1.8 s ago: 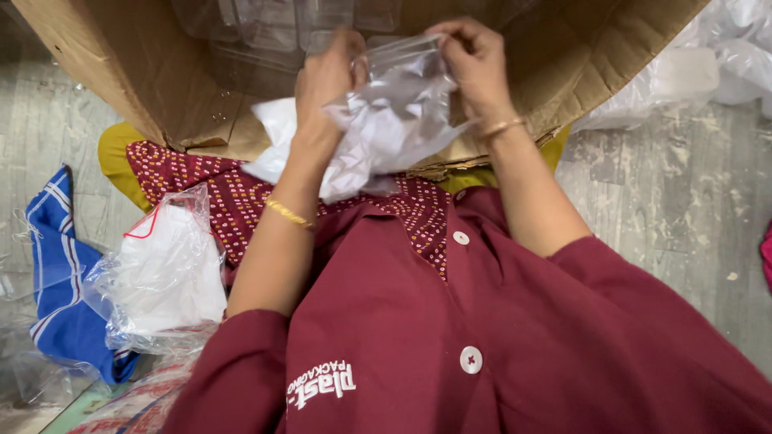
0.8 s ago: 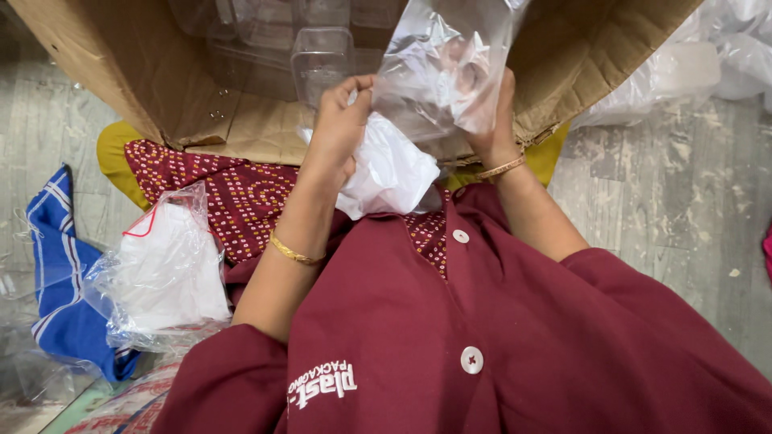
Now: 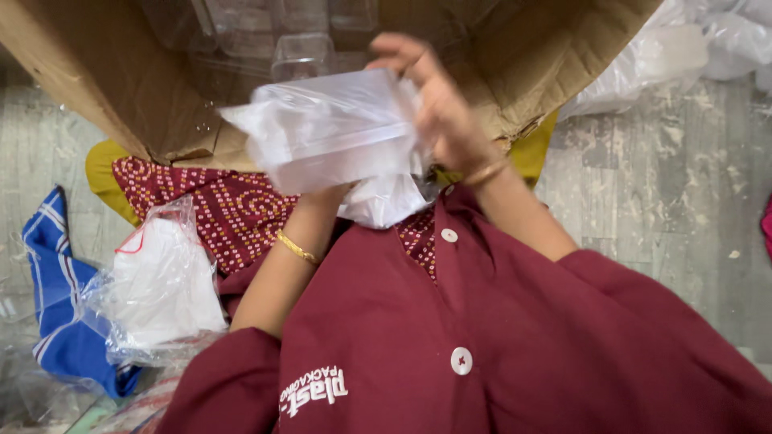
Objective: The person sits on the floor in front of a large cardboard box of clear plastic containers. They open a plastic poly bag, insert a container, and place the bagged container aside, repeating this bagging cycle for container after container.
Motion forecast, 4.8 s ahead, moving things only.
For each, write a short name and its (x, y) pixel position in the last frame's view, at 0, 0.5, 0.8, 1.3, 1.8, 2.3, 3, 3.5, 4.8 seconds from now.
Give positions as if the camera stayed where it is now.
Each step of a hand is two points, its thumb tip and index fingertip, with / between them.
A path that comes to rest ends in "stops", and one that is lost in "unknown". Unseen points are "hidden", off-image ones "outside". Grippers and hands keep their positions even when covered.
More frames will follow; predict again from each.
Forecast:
bundle of white poly bags: (384, 199) (372, 155) (370, 160) (376, 159) (332, 184) (335, 162) (338, 172) (335, 189) (318, 161)
clear poly bag: (328, 130) (711, 43) hidden hidden hidden hidden hidden hidden hidden
clear plastic container: (344, 133) (711, 52) hidden hidden hidden hidden hidden hidden hidden
clear poly bag: hidden hidden hidden (387, 113) (369, 122) (338, 94) (381, 64) (352, 98) (593, 85)
clear plastic container: (302, 58) (302, 58) (302, 58) (302, 58) (302, 58) (302, 58) (363, 99) (358, 113) (595, 92)
left hand: (390, 119)/(392, 103) (366, 111)/(366, 85) (379, 96)/(370, 90) (382, 89)/(370, 106) (317, 90)/(313, 106) (293, 63)/(299, 59) (328, 91)/(325, 87) (338, 142)/(327, 122) (302, 101)/(310, 65)
right hand: (425, 110)/(390, 59) (752, 38)/(757, 58) outside (396, 95)/(393, 88) (420, 64)/(413, 68) (360, 57)/(349, 41) (377, 74)/(363, 67) (375, 110)/(368, 93) (619, 55)/(607, 58)

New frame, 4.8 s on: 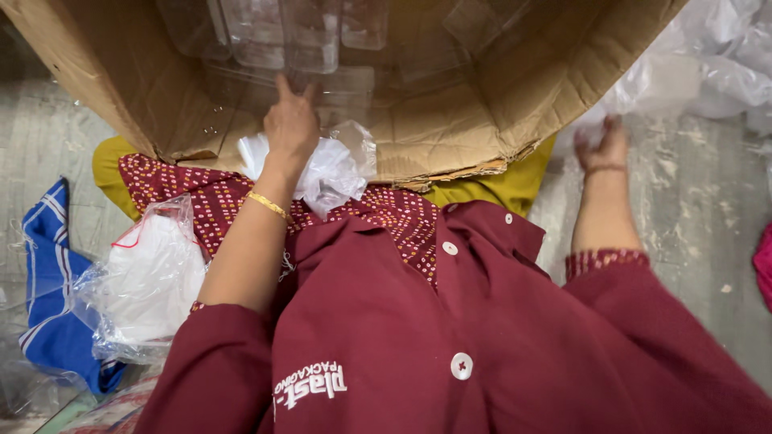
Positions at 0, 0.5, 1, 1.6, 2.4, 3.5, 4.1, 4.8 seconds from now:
bundle of white poly bags: (320, 171) (333, 174) (336, 187) (322, 181) (322, 188) (321, 194) (321, 189) (332, 185)
clear plastic container: (344, 94) (348, 82) (375, 101) (347, 103) (359, 117) (364, 121) (362, 120) (371, 108)
clear plastic lid: hidden hidden hidden (406, 119) (407, 118) (403, 126) (388, 122) (387, 106)
left hand: (309, 112)/(319, 79) (332, 112)/(329, 98) (343, 144)/(354, 129) (344, 134)/(338, 60) (353, 154)/(362, 74) (374, 152)/(359, 78) (374, 138)/(358, 70) (387, 136)/(370, 59)
right hand: (617, 88)/(606, 90) outside (384, 88)/(390, 61) (429, 116)/(429, 102) (395, 159)/(403, 82) (392, 170)/(395, 91) (387, 166)/(387, 84) (389, 142)/(399, 70)

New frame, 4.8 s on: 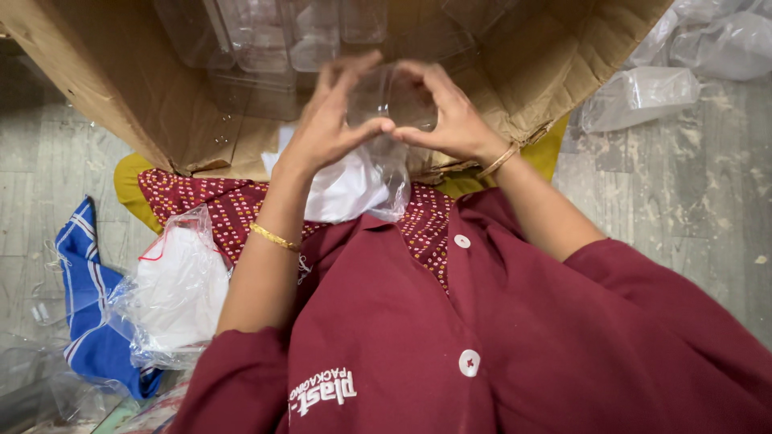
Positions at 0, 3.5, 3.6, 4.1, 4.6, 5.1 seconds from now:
bundle of white poly bags: (344, 183) (350, 173) (356, 166) (369, 166) (360, 154) (343, 155)
clear poly bag: hidden hidden hidden (383, 138) (388, 120) (369, 111)
left hand: (395, 130)/(372, 53) (329, 74)/(344, 83) (336, 70)/(353, 79) (380, 100)/(383, 88) (373, 69)/(384, 84) (337, 60)/(346, 75)
right hand: (397, 135)/(403, 61) (757, 30)/(745, 40) (543, 59)/(559, 42) (377, 115)/(379, 110) (378, 62)/(373, 55) (408, 62)/(394, 67)

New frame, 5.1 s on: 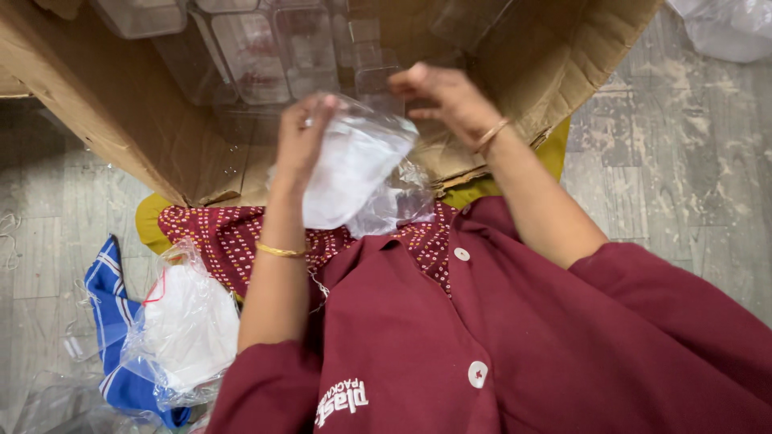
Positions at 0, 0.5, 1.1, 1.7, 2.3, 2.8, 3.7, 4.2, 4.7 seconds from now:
bundle of white poly bags: (350, 175) (361, 187) (363, 180) (364, 208) (372, 197) (341, 163) (348, 172) stops
clear poly bag: (372, 130) (378, 133) (381, 107) (384, 114) (326, 112) (603, 138) hidden hidden hidden
clear plastic container: (378, 87) (378, 87) (378, 87) (397, 138) (342, 120) (605, 141) hidden hidden hidden
left hand: (338, 85)/(347, 98) (325, 88)/(345, 102) (359, 57)/(353, 35) (379, 142)/(376, 133) (351, 85)/(344, 60) (305, 105)/(308, 91) (325, 116)/(331, 92) (322, 127)/(330, 93) (313, 122)/(322, 89)
right hand: (406, 80)/(393, 85) (401, 79)/(400, 104) (396, 69)/(379, 51) (400, 133)/(397, 124) (377, 156)/(385, 73) (641, 128)/(627, 148) (428, 100)/(405, 53) (419, 78)/(395, 37) (386, 118)/(384, 79)

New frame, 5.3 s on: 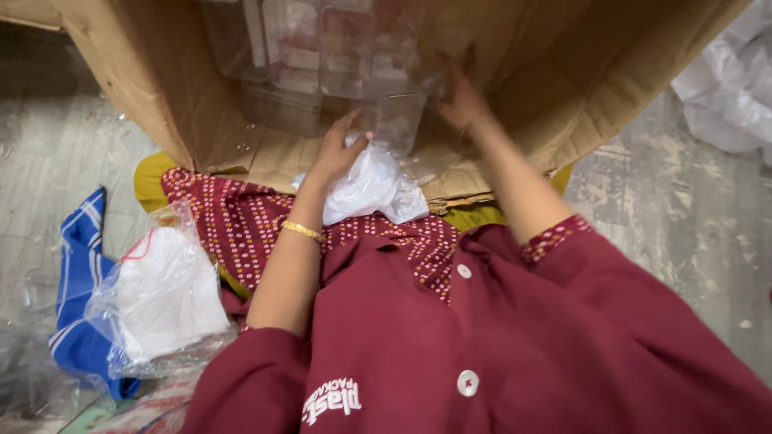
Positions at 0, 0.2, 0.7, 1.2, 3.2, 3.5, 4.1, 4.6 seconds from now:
bundle of white poly bags: (368, 183) (365, 187) (338, 187) (279, 170) hidden hidden (316, 158) (253, 114)
clear plastic container: (392, 121) (387, 121) (342, 120) (341, 116) hidden hidden hidden hidden
clear plastic container: (428, 78) (441, 103) (396, 107) (376, 123) (376, 123) (376, 123) hidden hidden
left hand: (385, 123)/(369, 86) (383, 127)/(362, 83) (341, 119)/(317, 96) (264, 95)/(245, 73) unknown
right hand: (415, 90)/(429, 25) (437, 130)/(439, 87) (395, 134)/(410, 78) (434, 105)/(436, 60) unknown

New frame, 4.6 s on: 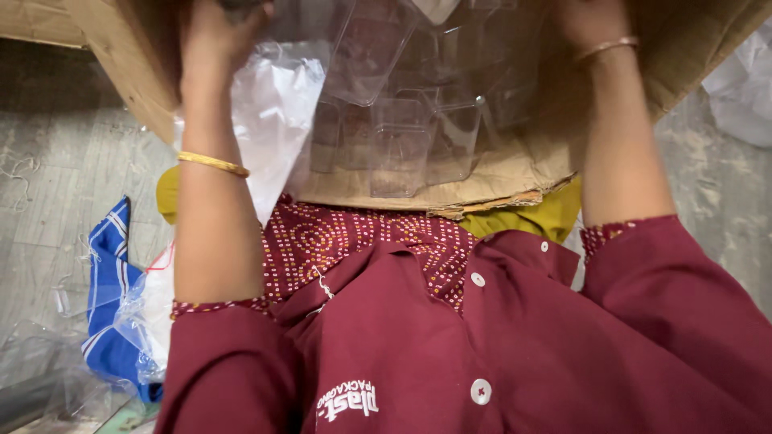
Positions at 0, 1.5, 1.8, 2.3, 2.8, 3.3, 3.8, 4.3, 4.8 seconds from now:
bundle of white poly bags: (268, 121) (312, 199) (333, 220) (326, 225) (338, 243) (342, 247) (351, 249) (348, 251) (353, 205)
clear plastic container: hidden (457, 97) (381, 129) (371, 117) (384, 158) (383, 160) (391, 168) (401, 170) (435, 133)
clear plastic lid: hidden hidden hidden (497, 80) (435, 149) (443, 151) (415, 166) (425, 171) (435, 120)
left hand: outside (311, 117)/(277, 69) (360, 147)/(327, 85) (351, 171)/(313, 72) (382, 206)/(374, 100) (393, 215)/(394, 116) (404, 221)/(407, 121) (413, 225)/(418, 128) (368, 136)/(370, 117)
right hand: outside (544, 96)/(522, 49) (461, 135)/(454, 83) (491, 101)/(496, 89) (441, 180)/(442, 106) (442, 204)/(452, 107) (431, 217)/(428, 121) (432, 220)/(429, 125) (420, 177)/(481, 96)

